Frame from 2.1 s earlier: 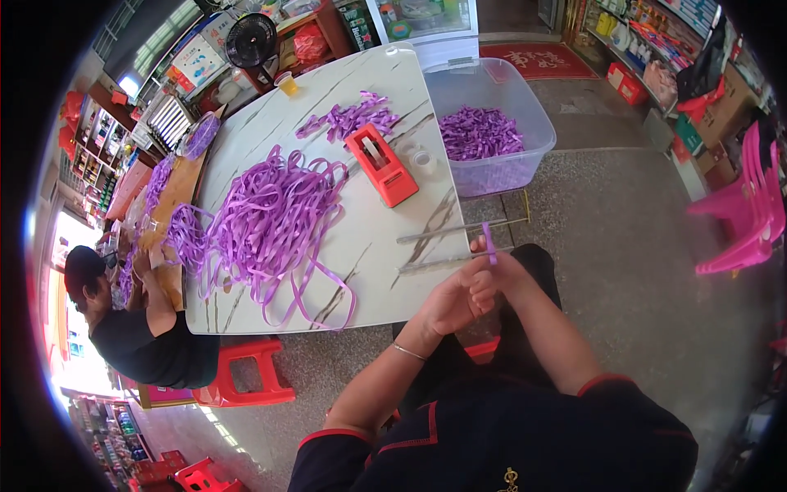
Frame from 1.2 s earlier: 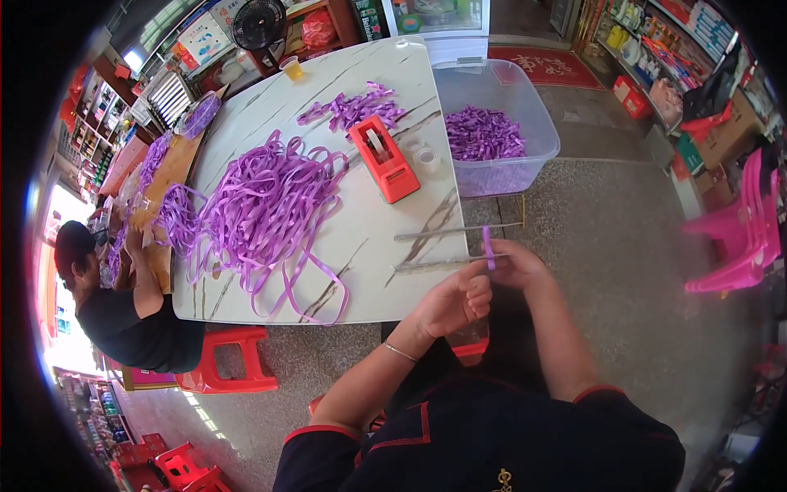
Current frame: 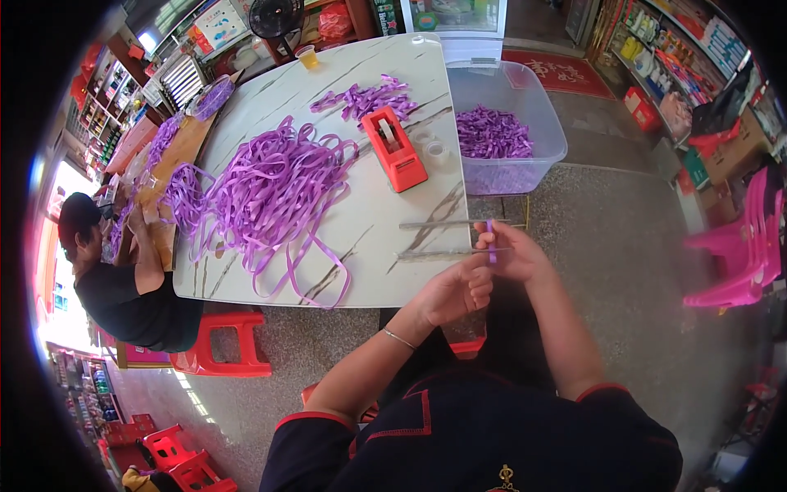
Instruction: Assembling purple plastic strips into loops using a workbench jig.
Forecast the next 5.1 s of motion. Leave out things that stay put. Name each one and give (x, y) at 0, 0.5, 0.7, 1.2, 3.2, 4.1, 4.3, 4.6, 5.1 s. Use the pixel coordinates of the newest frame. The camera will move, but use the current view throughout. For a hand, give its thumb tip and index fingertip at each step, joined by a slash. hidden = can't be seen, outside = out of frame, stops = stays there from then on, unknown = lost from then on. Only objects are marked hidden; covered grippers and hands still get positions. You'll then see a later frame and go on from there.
purple plastic strip: (491, 242) (539, 252) (536, 273) (497, 227) hidden hidden hidden hidden hidden
purple plastic strip: (321, 269) (321, 269) (321, 269) (321, 269) (335, 265) (447, 243) (462, 257) (479, 274) (523, 262)
left hand: (477, 270)/(487, 263) (498, 271)/(512, 254) (520, 261)/(530, 243) (478, 223)/(481, 219) (325, 227)/(314, 231) (389, 233)/(390, 247) (414, 254)/(415, 266) (467, 252)/(482, 276) (524, 252)/(526, 260)
right hand: (495, 221)/(481, 227) (535, 233)/(518, 232) (527, 252)/(504, 239) (563, 232)/(560, 210) (420, 297)/(421, 294) (477, 264)/(469, 246) (500, 260)/(495, 249) (515, 269)/(513, 260) (560, 256)/(555, 249)

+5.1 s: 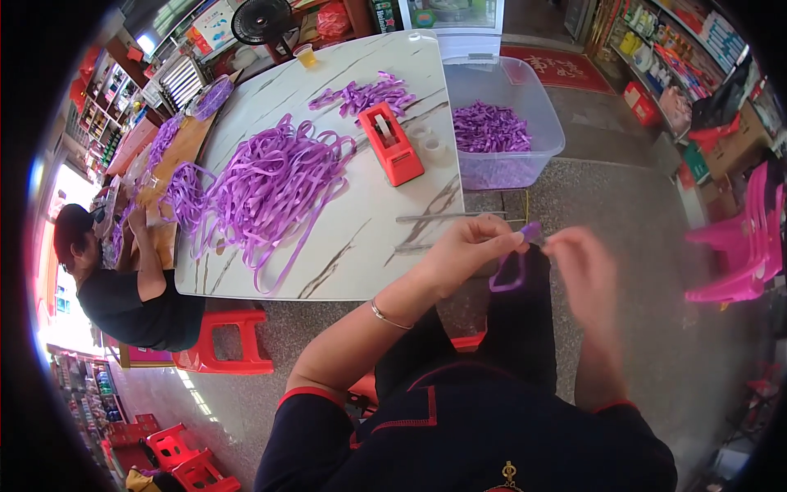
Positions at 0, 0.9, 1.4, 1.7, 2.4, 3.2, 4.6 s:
purple plastic strip: (516, 252) (513, 257) (533, 247) (498, 286) (488, 276) (502, 263) (491, 291)
left hand: (517, 242)/(520, 250) (452, 229)/(451, 248) (443, 260)/(443, 259) (458, 292)/(467, 283) (478, 276)/(469, 292) (451, 220)/(450, 216) (481, 211)/(477, 205)
right hand: (554, 246)/(549, 239) (574, 287)/(574, 277) (592, 272)/(606, 248) (562, 271)/(559, 251) (497, 285)/(499, 279) (519, 259)/(520, 269) (497, 372)/(493, 367)

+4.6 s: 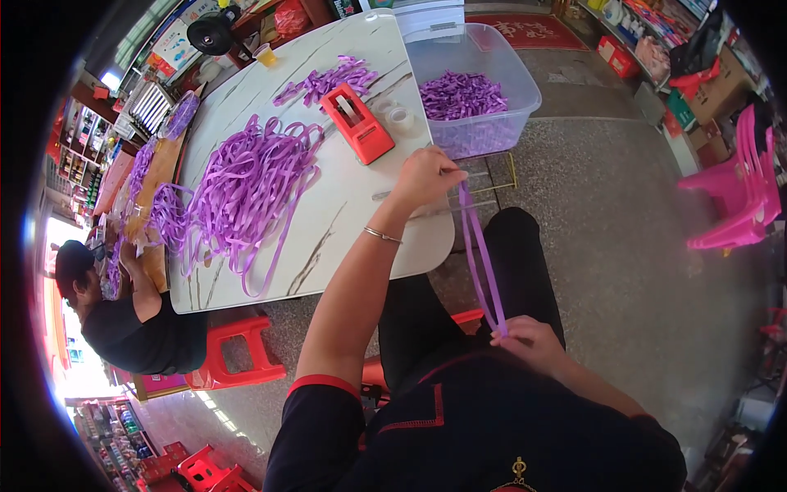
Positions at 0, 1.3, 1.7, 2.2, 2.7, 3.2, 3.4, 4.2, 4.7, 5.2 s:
purple plastic strip: (481, 258) (500, 245) (456, 127) (479, 209) (478, 228) (462, 178) (463, 187) (467, 199) stops
left hand: (461, 177)/(456, 172) (462, 176)/(455, 177) (458, 182)/(453, 183) (472, 173)/(468, 170) (461, 181)/(457, 178) (446, 164)/(440, 172) (451, 167)/(446, 169) (460, 181)/(455, 177) (458, 232)/(469, 226) (461, 226)/(464, 217)
right hand: (502, 343)/(497, 339) (548, 327)/(529, 311) (445, 47)/(427, 58) (472, 174)/(463, 180) (499, 293)/(488, 287) (460, 136)/(446, 142) (459, 156)/(448, 164) (471, 215)/(470, 216) (472, 215)/(471, 218) (482, 213)/(482, 221)

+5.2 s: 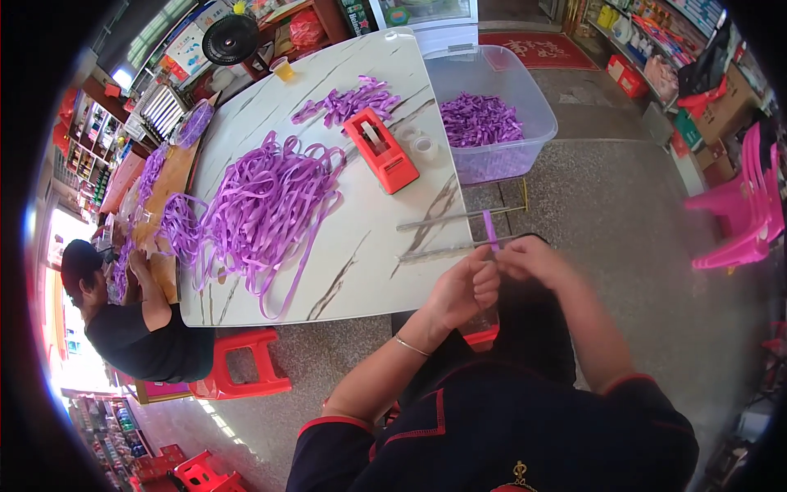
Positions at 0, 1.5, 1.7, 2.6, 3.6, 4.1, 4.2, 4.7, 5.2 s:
right hand: (503, 247)/(502, 255) (420, 175)/(427, 173) (457, 188)/(460, 190) (496, 229)/(510, 218) (480, 228)/(468, 233) (488, 229)/(482, 232) (488, 226)/(484, 230) (504, 214)/(497, 228) (498, 224)/(497, 230)

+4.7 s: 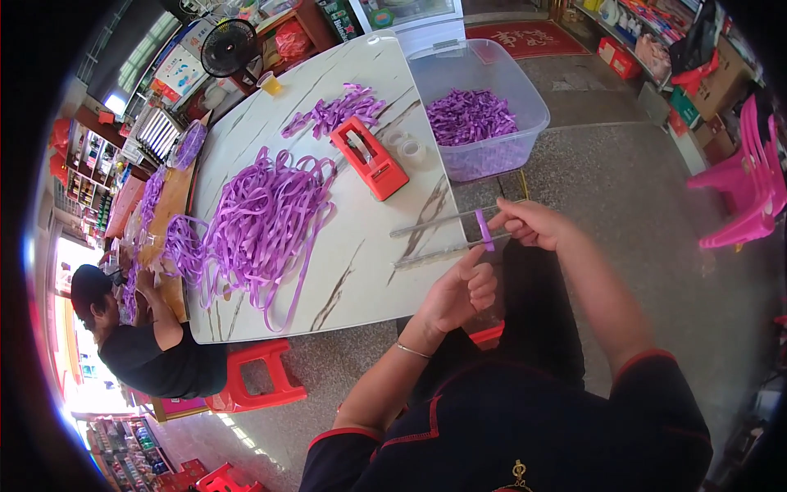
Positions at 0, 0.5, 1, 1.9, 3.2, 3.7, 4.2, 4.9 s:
purple plastic strip: (484, 230) (485, 230) (485, 231) (485, 230) (484, 230) (484, 227) (519, 242) hidden
left hand: (476, 270)/(491, 246) (478, 270)/(491, 246) (476, 269)/(490, 246) (477, 271)/(492, 247) (474, 269)/(489, 245) (486, 274)/(498, 251) (497, 268)/(498, 229) (310, 129)/(303, 117)
right hand: (498, 210)/(493, 225) (493, 221)/(493, 227) (484, 226)/(476, 233) (505, 212)/(500, 230) (484, 238)/(475, 248) (485, 208)/(469, 219) (513, 229)/(494, 205) (688, 151)/(717, 34)

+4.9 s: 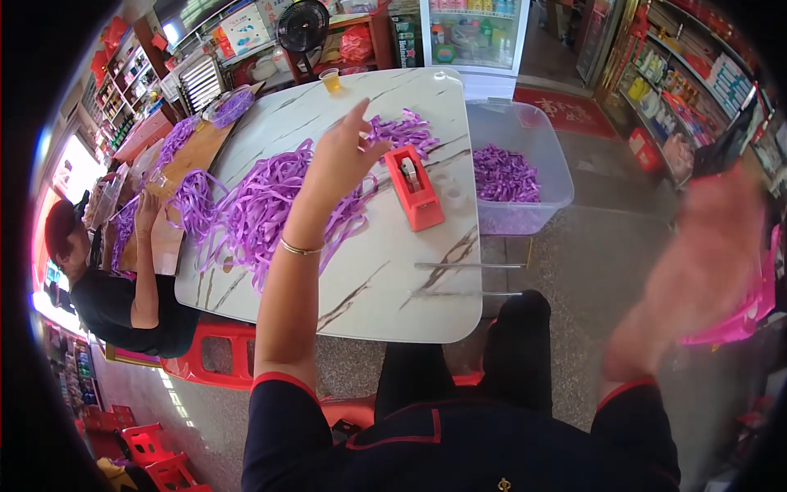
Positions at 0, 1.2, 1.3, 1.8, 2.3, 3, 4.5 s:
purple plastic strip: (301, 292) (301, 292) (301, 292) (301, 292) (302, 286) (496, 302) (553, 327)
left hand: (383, 142)/(379, 129) outside unknown
right hand: (687, 256)/(733, 181) (496, 479)/(632, 455) (674, 404)/(763, 327) (748, 274)/(774, 225) (728, 251)/(752, 195) (525, 307)/(514, 303) (559, 303)/(566, 290)

